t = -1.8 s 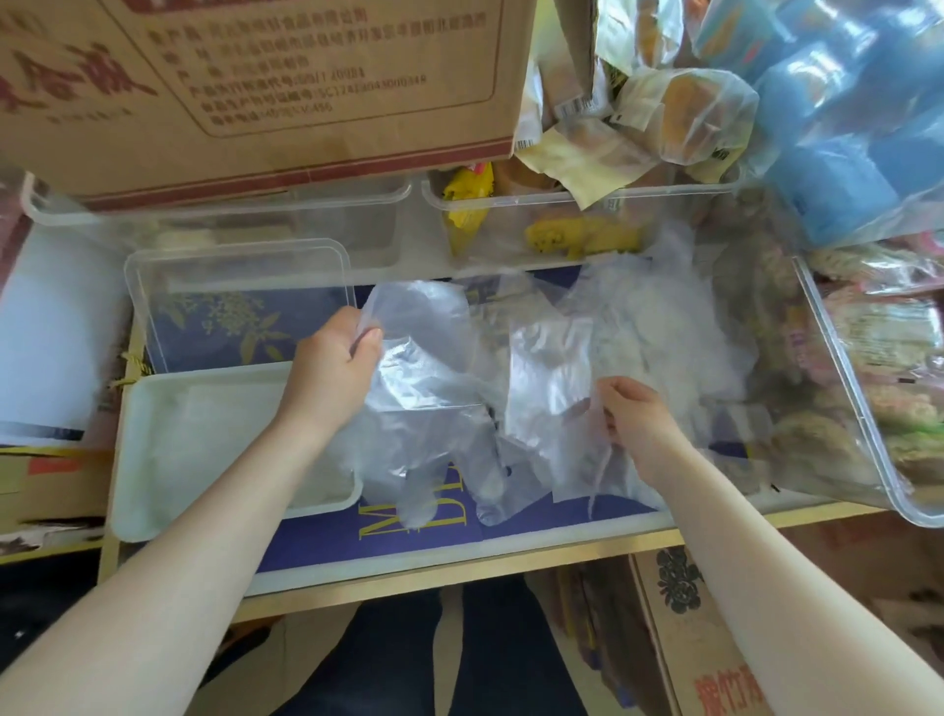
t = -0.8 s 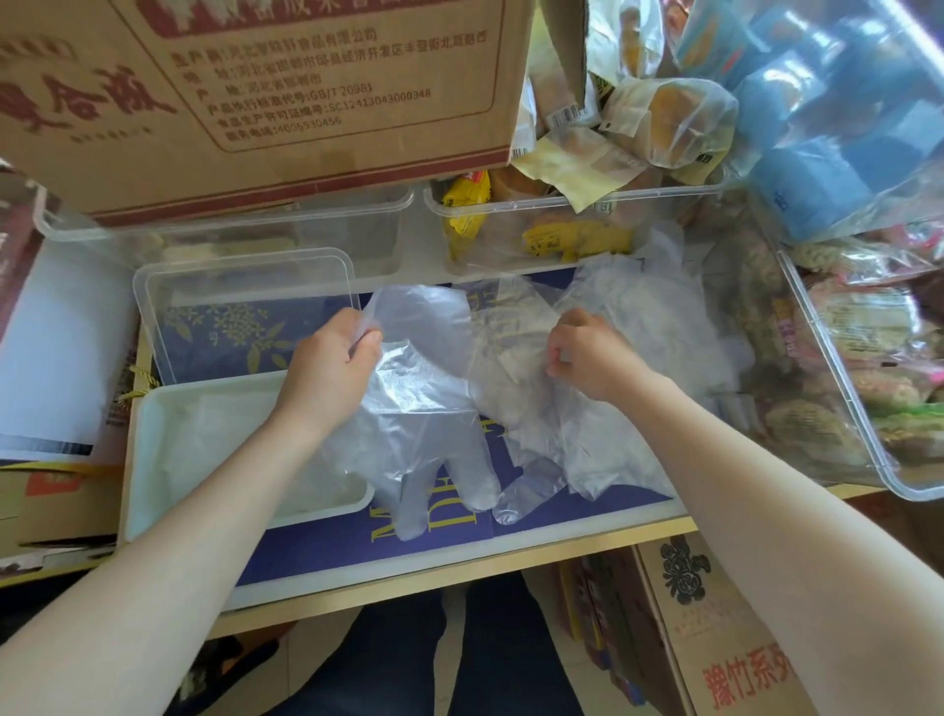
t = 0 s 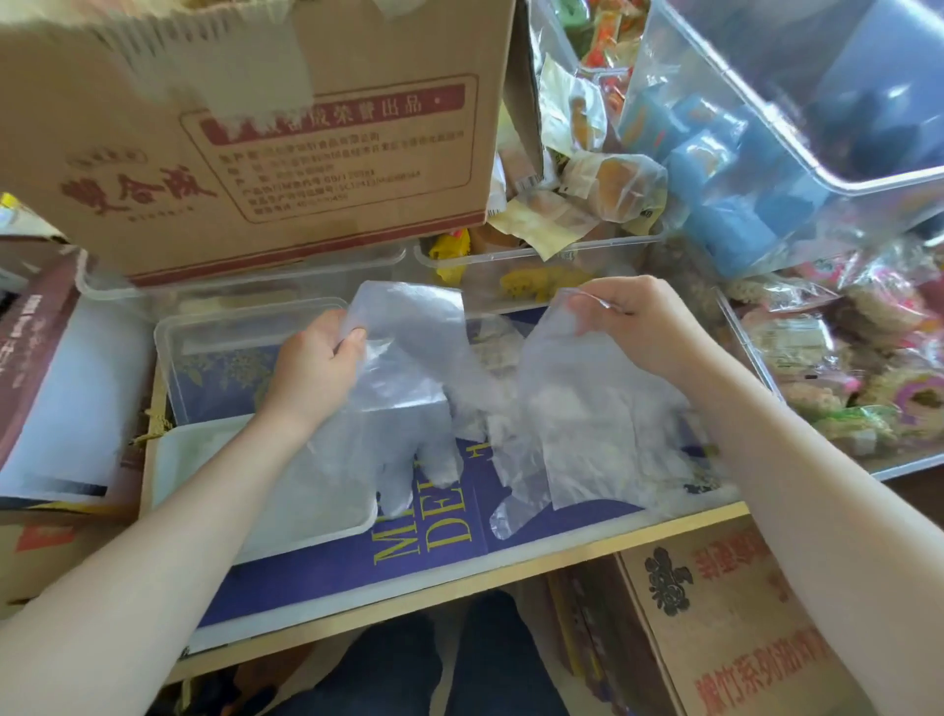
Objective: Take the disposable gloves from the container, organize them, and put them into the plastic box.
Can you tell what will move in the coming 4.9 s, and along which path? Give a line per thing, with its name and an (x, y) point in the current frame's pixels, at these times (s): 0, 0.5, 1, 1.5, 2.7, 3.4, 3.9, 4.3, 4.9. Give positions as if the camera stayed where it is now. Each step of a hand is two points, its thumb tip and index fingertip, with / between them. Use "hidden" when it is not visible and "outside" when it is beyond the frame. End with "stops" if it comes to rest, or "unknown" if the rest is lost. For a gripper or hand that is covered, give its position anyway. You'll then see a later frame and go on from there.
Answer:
stack of clear disposable gloves: (395, 391) (410, 325) (427, 412) (410, 421) (425, 461) (425, 475) (487, 420) (525, 393) (538, 365)
clear disposable glove: (590, 391) (562, 375) hidden hidden hidden hidden hidden hidden hidden
left hand: (362, 324)/(352, 342) (364, 306)/(368, 303) (428, 371)/(444, 399) (418, 383)/(434, 400) (421, 416)/(445, 407) (428, 420)/(437, 409) (452, 392)/(443, 413) (509, 337)/(491, 361) (475, 337)/(484, 326)
right hand: (571, 297)/(576, 325) (603, 306)/(569, 353) (470, 354)/(424, 401) (422, 402)/(423, 402) (425, 403)/(427, 388) (409, 408)/(428, 402) (483, 339)/(522, 346) (525, 336)/(526, 278) (586, 340)/(583, 338)

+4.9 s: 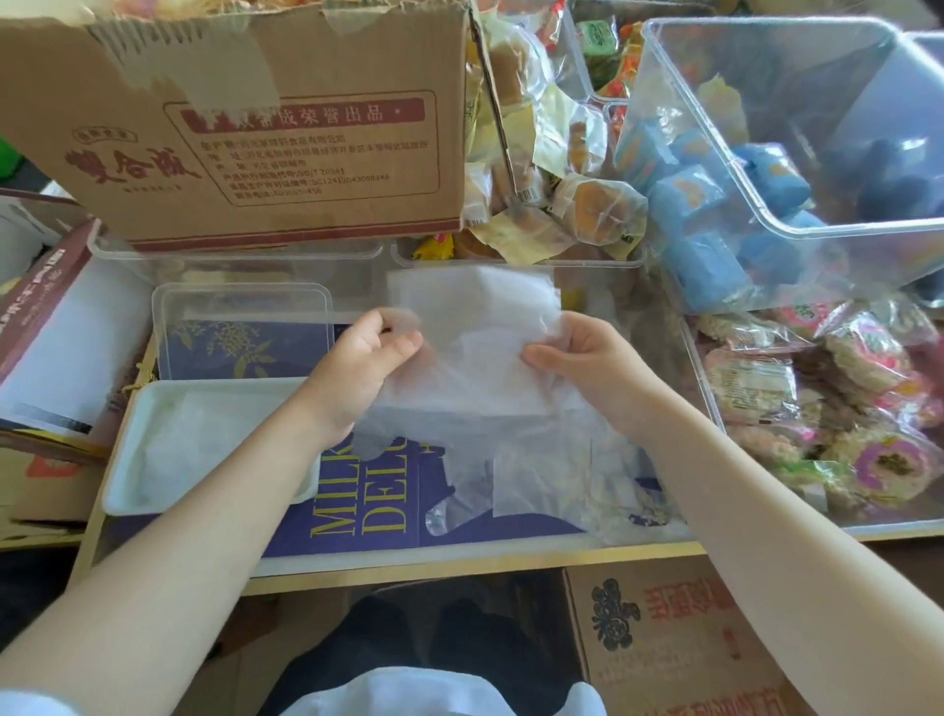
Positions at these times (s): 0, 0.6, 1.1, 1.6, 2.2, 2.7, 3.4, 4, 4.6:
stack of clear disposable gloves: (472, 369) (491, 400) (461, 424) (424, 429) (404, 419) (351, 427) (349, 402) (370, 386) (338, 295)
clear disposable glove: hidden hidden hidden hidden hidden (545, 447) (453, 350) (476, 418) (464, 397)
left hand: (417, 334)/(425, 325) (501, 353)/(500, 341) (426, 403)/(441, 383) (382, 396)/(404, 401) (353, 363)/(353, 388) (309, 352)/(311, 372) (310, 326)/(312, 355) (355, 324)/(359, 343) (305, 239)/(312, 260)
right hand: (522, 351)/(520, 349) (488, 360)/(481, 335) (411, 436)/(397, 379) (462, 401)/(504, 371) (438, 379)/(448, 395) (489, 367)/(496, 347) (467, 252)/(450, 267) (426, 320)/(441, 331) (492, 265)/(479, 303)

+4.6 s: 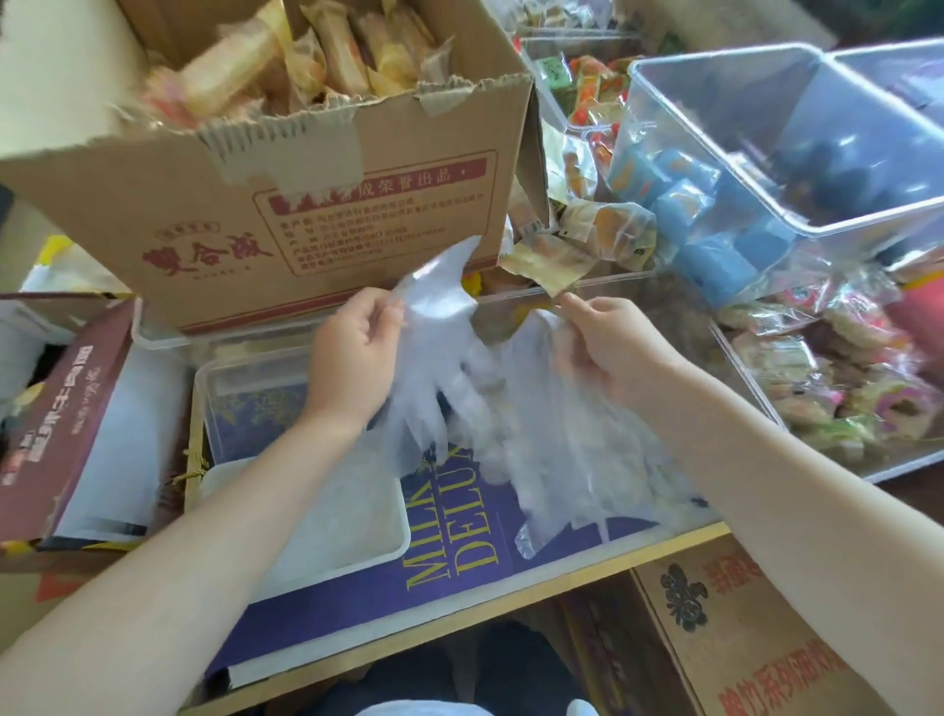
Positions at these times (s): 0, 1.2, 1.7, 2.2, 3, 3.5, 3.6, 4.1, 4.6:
stack of clear disposable gloves: (435, 347) (443, 387) (452, 387) (511, 382) (538, 462) (467, 471) (453, 478) (452, 478) (440, 463)
clear disposable glove: hidden hidden hidden hidden hidden hidden (611, 443) (600, 450) (579, 419)
left hand: (394, 299)/(409, 318) (428, 359)/(445, 354) (405, 323)/(434, 343) (453, 400)/(453, 390) (483, 398)/(489, 420) (399, 413)/(404, 434) (391, 409)/(389, 433) (410, 400)/(413, 407) (397, 380)/(389, 404)
right hand: (562, 295)/(560, 333) (526, 294)/(509, 313) (502, 331)/(504, 345) (559, 322)/(574, 350) (562, 415)/(572, 432) (550, 497)/(549, 487) (561, 458)/(557, 450) (567, 413)/(571, 414) (590, 337)/(601, 352)

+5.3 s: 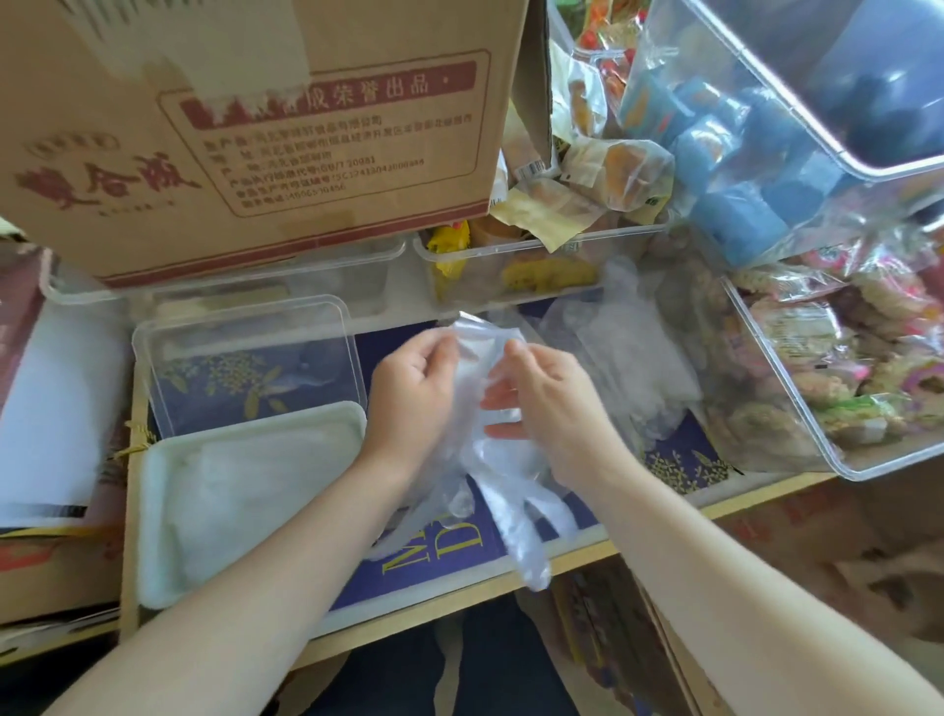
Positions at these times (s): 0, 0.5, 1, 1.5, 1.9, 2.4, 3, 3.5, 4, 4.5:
stack of clear disposable gloves: (450, 421) (421, 358) (388, 300) (438, 365) (447, 428) (449, 407) (452, 402) (472, 406) (527, 432) (524, 434)
clear disposable glove: (509, 465) (500, 384) (453, 429) hidden hidden hidden hidden hidden hidden hidden
left hand: (448, 334)/(474, 341) (368, 302)/(395, 325) (321, 212)/(340, 262) (403, 303)/(436, 306) (471, 363)/(501, 356) (409, 337)/(441, 328) (419, 341)/(444, 342) (418, 338)/(457, 346) (449, 431)/(455, 446) (481, 399)/(474, 385)
right hand: (511, 338)/(490, 382) (514, 326)/(475, 379) (461, 386)/(491, 445) (532, 300)/(489, 350) (471, 343)/(445, 388) (493, 343)/(495, 353) (535, 326)/(532, 274) (534, 367)/(519, 362) (568, 400)/(560, 389) (554, 399)/(562, 398)

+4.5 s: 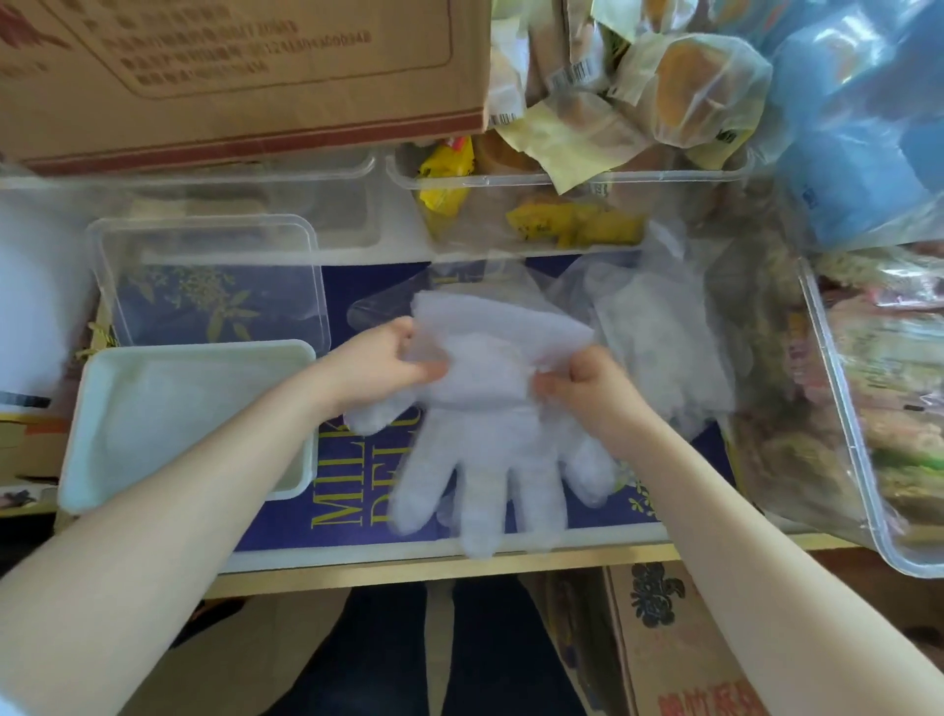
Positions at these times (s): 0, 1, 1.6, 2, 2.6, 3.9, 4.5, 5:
stack of clear disposable gloves: (490, 413) (480, 424) (475, 426) (457, 425) (478, 422) (355, 378) (397, 400) (379, 334)
clear disposable glove: hidden hidden hidden hidden hidden (538, 313) (549, 403) (572, 390)
left hand: (448, 364)/(443, 346) (432, 386)/(421, 379) (450, 376)/(442, 364) (428, 338)/(435, 348) (444, 361)/(457, 358) (277, 268)/(295, 292) (350, 291)/(354, 312) (312, 241)/(310, 270)
right hand: (539, 378)/(541, 380) (535, 399)/(521, 390) (525, 361)/(526, 356) (513, 364)/(505, 356) (523, 369)/(514, 360) (569, 293)/(557, 304) (486, 453)/(527, 400) (591, 360)/(577, 346)

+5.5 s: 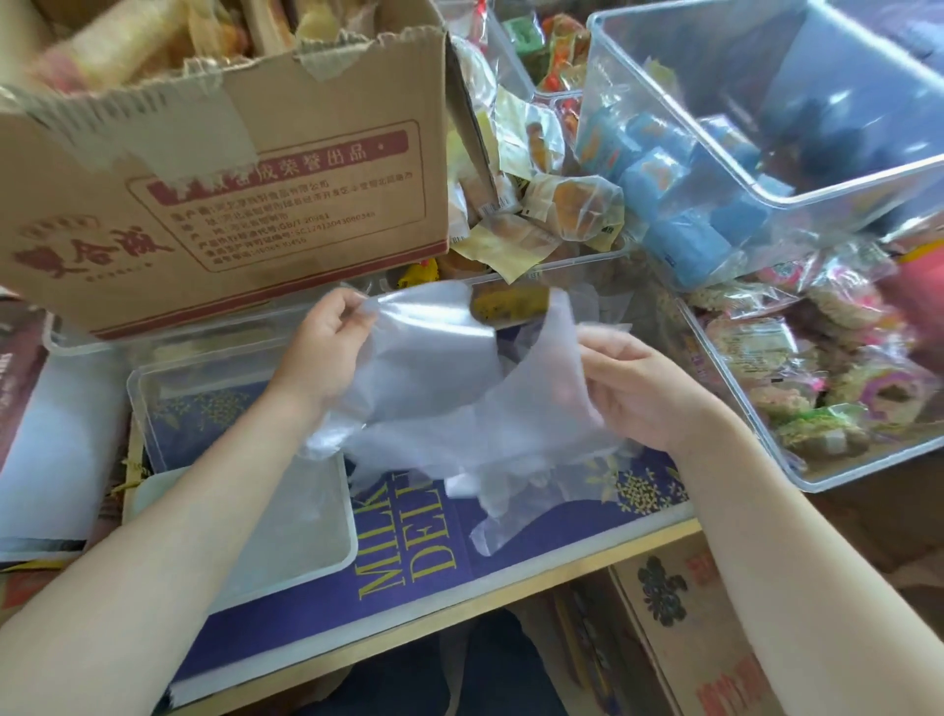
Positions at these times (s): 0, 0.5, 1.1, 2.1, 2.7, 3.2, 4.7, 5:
stack of clear disposable gloves: (413, 369) (513, 425) (508, 395) (472, 420) (495, 419) (487, 436) (501, 434) (490, 420)
left hand: (369, 303)/(376, 320) (463, 349)/(481, 351) (463, 340)/(498, 329) (457, 360)/(458, 375) (445, 460)/(442, 466) (436, 435)/(429, 422) (459, 403)/(458, 413) (438, 418)/(442, 400)
right hand: (569, 353)/(547, 366) (547, 321)/(559, 327) (547, 324)/(560, 338) (526, 388)/(515, 359) (528, 367)/(523, 356) (506, 399)/(502, 374) (526, 390)/(524, 355) (510, 406)/(507, 407)

